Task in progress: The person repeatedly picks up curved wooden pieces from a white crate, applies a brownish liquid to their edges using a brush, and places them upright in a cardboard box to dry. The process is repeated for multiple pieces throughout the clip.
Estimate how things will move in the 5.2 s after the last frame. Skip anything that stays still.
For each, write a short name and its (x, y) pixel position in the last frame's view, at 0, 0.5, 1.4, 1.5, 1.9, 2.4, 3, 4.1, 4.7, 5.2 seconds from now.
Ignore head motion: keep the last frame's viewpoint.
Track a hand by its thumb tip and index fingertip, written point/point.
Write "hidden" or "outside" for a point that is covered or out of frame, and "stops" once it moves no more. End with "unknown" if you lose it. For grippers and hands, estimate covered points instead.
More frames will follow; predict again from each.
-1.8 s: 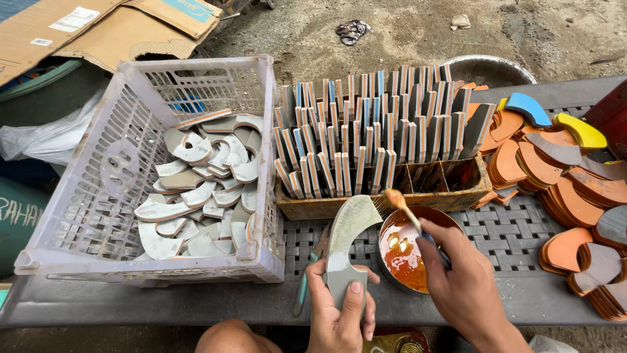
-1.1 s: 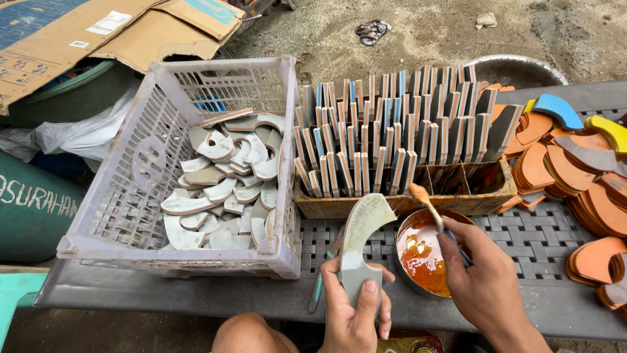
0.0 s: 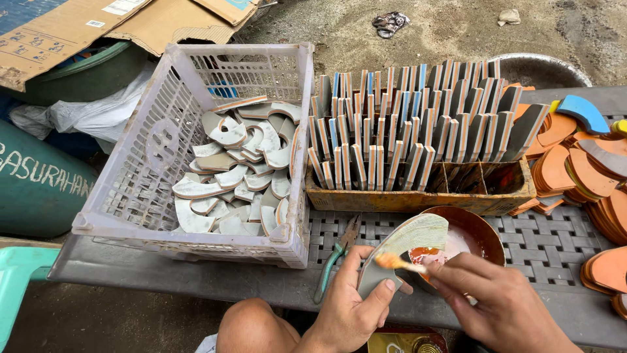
glue-coated toothbrush: (425, 270) (436, 267) (501, 214) (492, 240) (438, 281) (454, 269) (484, 242) (421, 283) (417, 276) (430, 294)
curved gray layered piece: (392, 249) (391, 250) (384, 245) (399, 255) (399, 263) (402, 261) (416, 286) (390, 252) (394, 255) (392, 257)
left hand: (392, 282)/(387, 261) (391, 280)/(387, 262) (389, 281)/(378, 252) (375, 287)/(379, 257) (360, 289)/(371, 262) (362, 290)/(374, 262) (363, 290)/(386, 278) (352, 281)/(355, 248) (355, 283)/(359, 252) (353, 278)/(358, 250)
right hand: (457, 293)/(435, 266) (458, 291)/(439, 264) (505, 233)/(512, 213) (504, 259)/(502, 230) (462, 297)/(443, 274) (469, 290)/(454, 264) (508, 267)/(501, 243) (440, 301)/(429, 282) (450, 298)/(436, 274) (451, 315)/(436, 293)

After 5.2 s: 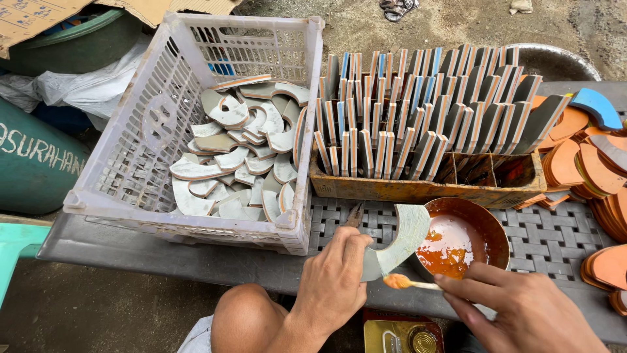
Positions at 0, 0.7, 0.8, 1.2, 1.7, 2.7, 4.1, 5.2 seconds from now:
glue-coated toothbrush: (433, 286) (443, 281) (445, 272) (514, 207) outside hidden outside (494, 218)
curved gray layered piece: (400, 248) (395, 246) (396, 243) (398, 255) (401, 257) (436, 152) (457, 158) (452, 162)
left hand: (357, 267)/(365, 239) (359, 265)/(361, 236) (359, 265)/(360, 235) (364, 275)/(361, 243) (416, 305)/(398, 235) (472, 134)/(460, 120) (487, 209)/(528, 168) (251, 150)/(249, 145)
right hand: (454, 307)/(440, 286) (466, 300)/(448, 274) (464, 291)/(450, 263) (523, 230)/(527, 210) outside unknown

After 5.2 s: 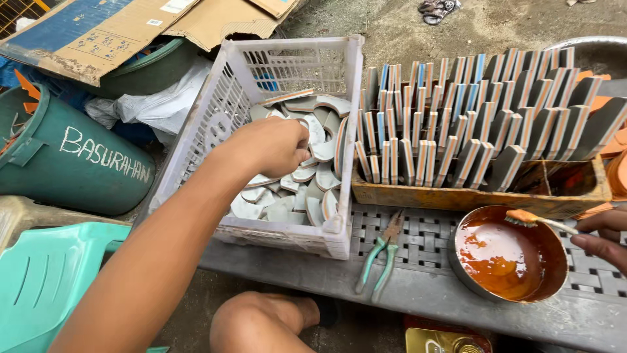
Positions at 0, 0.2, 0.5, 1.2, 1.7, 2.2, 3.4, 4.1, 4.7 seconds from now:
glue-coated toothbrush: (558, 226) (549, 230) (558, 246) (498, 249) (510, 271) (555, 237) (449, 226) (439, 223) (471, 181)
curved gray layered piece: hidden (329, 145) (325, 144) (454, 348) outside (392, 316) (405, 223) (399, 225) (389, 224)
left hand: (303, 159)/(300, 154) (307, 155)/(319, 145) (314, 166)/(313, 143) outside outside (373, 335)/(379, 314) (413, 241)/(416, 233) (407, 247)/(407, 237) (400, 248)/(398, 236)
right hand: (563, 237)/(571, 229) (560, 243)/(567, 234) (572, 256)/(579, 249) (519, 267)/(518, 259) (536, 277)/(513, 267) (581, 274)/(568, 262) (468, 239)/(462, 217) (463, 226)/(453, 203) (471, 210)/(470, 191)

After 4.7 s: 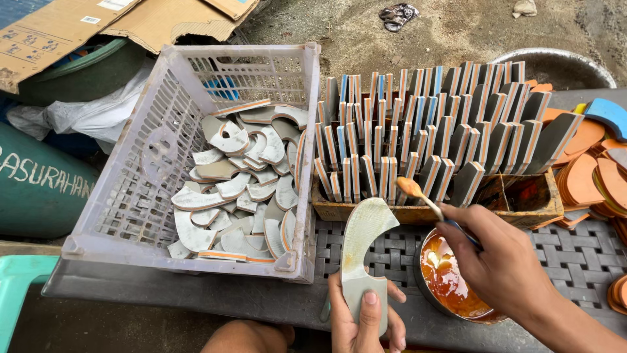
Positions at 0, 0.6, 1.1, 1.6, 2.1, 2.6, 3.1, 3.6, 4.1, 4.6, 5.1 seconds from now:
glue-coated toothbrush: (437, 211) (425, 227) (415, 270) (444, 261) (431, 277) (450, 276) (452, 244) (494, 254) (487, 253) (517, 217) (459, 295)
curved gray layered piece: (356, 257) (353, 257) (376, 266) (389, 266) (393, 272) (382, 268) (380, 264) (405, 284) (404, 280) (411, 300) (393, 301)
left hand: (368, 287)/(365, 268) (365, 290)/(363, 273) (381, 292)/(383, 272) (392, 299)/(395, 275) (394, 299)/(397, 279) (386, 294)/(389, 276) (387, 299)/(387, 274) (383, 325)/(379, 290) (371, 322)/(374, 285) (365, 335)/(376, 300) (357, 337)/(360, 299)
right hand: (438, 242)/(436, 222) (435, 251)/(435, 230) (455, 287)/(426, 259) (487, 284)/(451, 259) (490, 294)/(450, 265) (496, 293)/(458, 265) (461, 267)/(458, 244) (517, 265)/(509, 238) (510, 289)/(487, 265) (537, 242)/(534, 219) (469, 297)/(475, 296)

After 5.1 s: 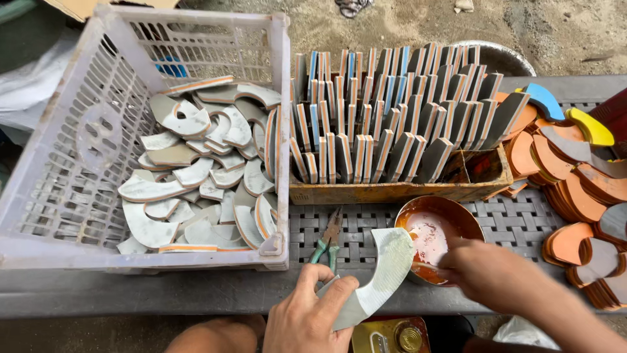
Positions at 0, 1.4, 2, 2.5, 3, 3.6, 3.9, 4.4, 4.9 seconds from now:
glue-coated toothbrush: (435, 269) (470, 250) (468, 238) (487, 234) (442, 259) (435, 278) (439, 289) (432, 279) (462, 215)
curved gray layered piece: (383, 280) (398, 277) (418, 299) (406, 284) (390, 263) (390, 263) (389, 263) (381, 259) (386, 269)
left hand: (349, 320)/(351, 282) (382, 312)/(370, 281) (386, 336)/(381, 300) (381, 321)/(373, 286) (381, 301)/(359, 269) (373, 307)/(359, 269) (369, 308)/(358, 269) (364, 299)/(347, 266) (365, 307)/(354, 275)
right hand: (445, 270)/(448, 269) (477, 275)/(473, 255) (493, 269)/(486, 247) (503, 261)/(504, 239) (460, 291)/(455, 270) (452, 297)/(449, 279) (455, 296)/(452, 280) (464, 287)/(462, 269) (474, 244)/(476, 227)

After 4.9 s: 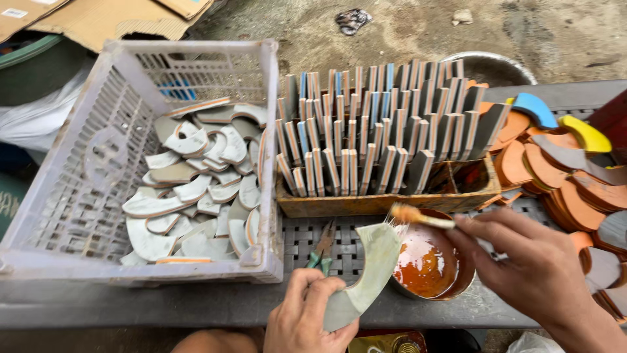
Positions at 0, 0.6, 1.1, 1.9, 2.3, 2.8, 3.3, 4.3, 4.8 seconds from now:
glue-coated toothbrush: (443, 224) (506, 213) (414, 249) (434, 221) (477, 186) (610, 168) (481, 178) (449, 153) (432, 146)
curved gray layered piece: (370, 277) (346, 267) (353, 271) (330, 268) (303, 270) (397, 232) (450, 189) (458, 208) (450, 238)
left hand: (351, 316)/(338, 284) (332, 293)/(344, 263) (371, 300)/(358, 279) (351, 300)/(336, 279) (327, 316)/(305, 291) (377, 263)/(352, 217) (437, 216)/(434, 147) (455, 237)/(462, 135) (443, 275)/(448, 180)
right hand: (456, 252)/(456, 235) (506, 235)/(517, 213) (436, 277)/(427, 254) (429, 254)/(436, 235) (483, 217)/(488, 206) (620, 204)/(620, 191) (466, 201)/(450, 188) (437, 182)/(438, 156) (435, 174)/(434, 153)

